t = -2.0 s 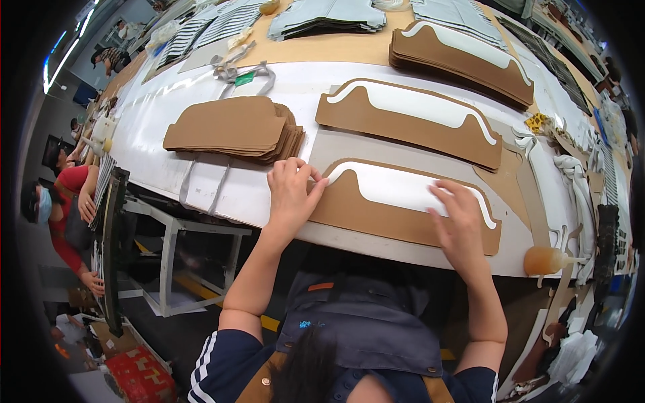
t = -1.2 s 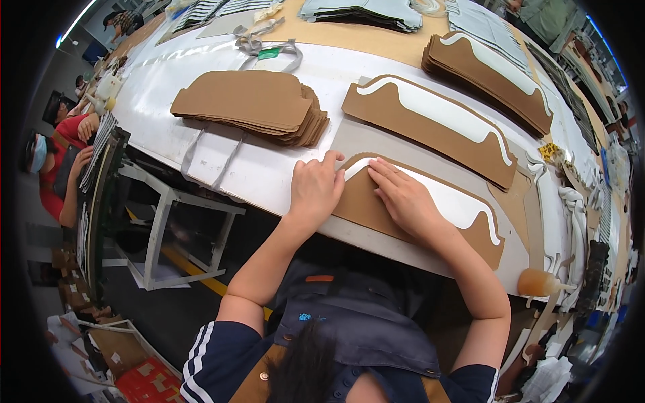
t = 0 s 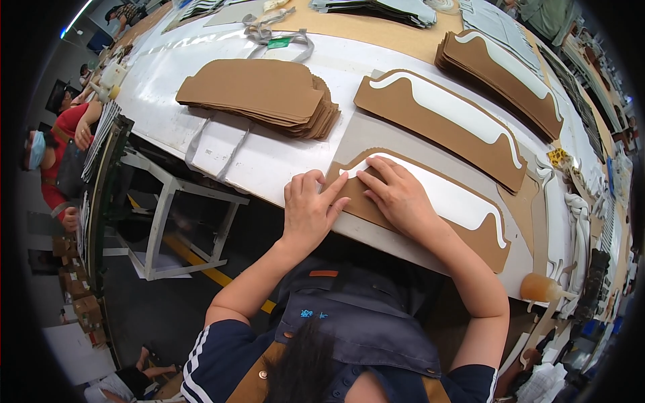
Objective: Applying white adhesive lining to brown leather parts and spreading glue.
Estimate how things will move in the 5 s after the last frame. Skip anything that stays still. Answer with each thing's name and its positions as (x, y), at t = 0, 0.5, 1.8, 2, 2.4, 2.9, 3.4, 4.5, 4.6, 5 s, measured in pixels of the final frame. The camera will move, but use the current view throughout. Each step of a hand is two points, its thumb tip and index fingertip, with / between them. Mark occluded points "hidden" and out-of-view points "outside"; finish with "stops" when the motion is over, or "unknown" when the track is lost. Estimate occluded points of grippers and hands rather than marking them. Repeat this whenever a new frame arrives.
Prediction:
brown leather panel with white lining: (425, 206) (425, 206) (428, 206) (426, 206) (426, 206) (424, 204) (447, 122) (452, 129) stops
left hand: (344, 200)/(346, 174) (340, 199)/(344, 174) (408, 201)/(410, 173) (395, 202)/(400, 175) (382, 178)/(387, 151) (382, 155)/(392, 130) (355, 178)/(359, 147) (413, 250)/(434, 225) (413, 250)/(435, 224) unknown
right hand: (368, 194)/(364, 174) (360, 196)/(358, 169) (467, 197)/(470, 193) (468, 193)/(472, 193) (473, 198)/(474, 191) (471, 194)/(473, 192) (488, 118)/(489, 118) (538, 292)/(535, 272) (539, 291)/(536, 272) (528, 298)/(543, 298)

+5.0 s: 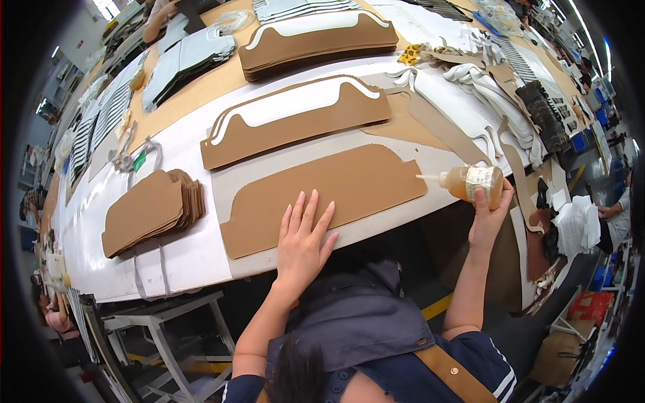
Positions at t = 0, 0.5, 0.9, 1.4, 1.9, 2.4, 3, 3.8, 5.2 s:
amber glue squeeze bottle: (472, 183) (465, 184) (464, 185) (462, 187) (452, 187) (439, 177) (419, 170) (352, 182) (266, 203)
right hand: (476, 187)/(494, 173) (471, 187)/(489, 178) (468, 188)/(488, 178) (464, 192)/(488, 180) (452, 195)/(477, 179) (435, 184)/(463, 166) (416, 177)/(445, 158) (347, 195)/(382, 166) (277, 218)/(289, 176)

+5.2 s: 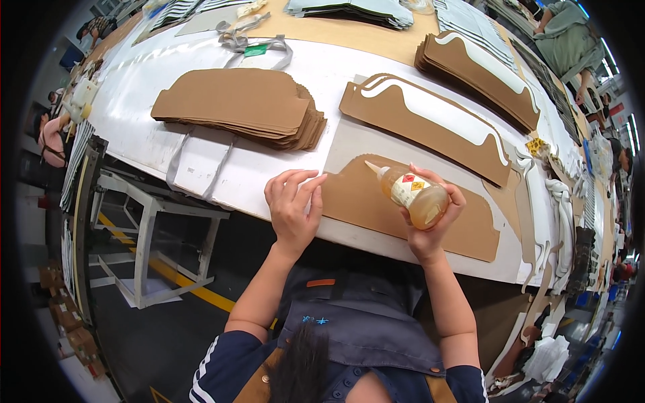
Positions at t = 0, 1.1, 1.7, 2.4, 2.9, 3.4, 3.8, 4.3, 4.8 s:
amber glue squeeze bottle: (413, 193) (388, 206) (536, 268) stops
white adhesive lining strip: (537, 207) (537, 207) (537, 207) (535, 207) (540, 187) (431, 250) (423, 207) (423, 195) (422, 193)
left hand: (317, 189)/(323, 176) (296, 191)/(298, 168) (290, 186)/(296, 166) (286, 184)/(295, 168) (292, 184)/(303, 170) (410, 238)/(420, 223) (381, 183)/(398, 175) (379, 178)/(400, 172) (377, 177)/(399, 172)
right hand: (396, 207)/(439, 184) (379, 228)/(423, 188) (538, 266)/(540, 251) (527, 193)/(534, 196) (542, 194)/(548, 195) (459, 243)/(457, 231) (462, 214)/(460, 206) (463, 206)/(455, 194) (463, 205)/(453, 193)

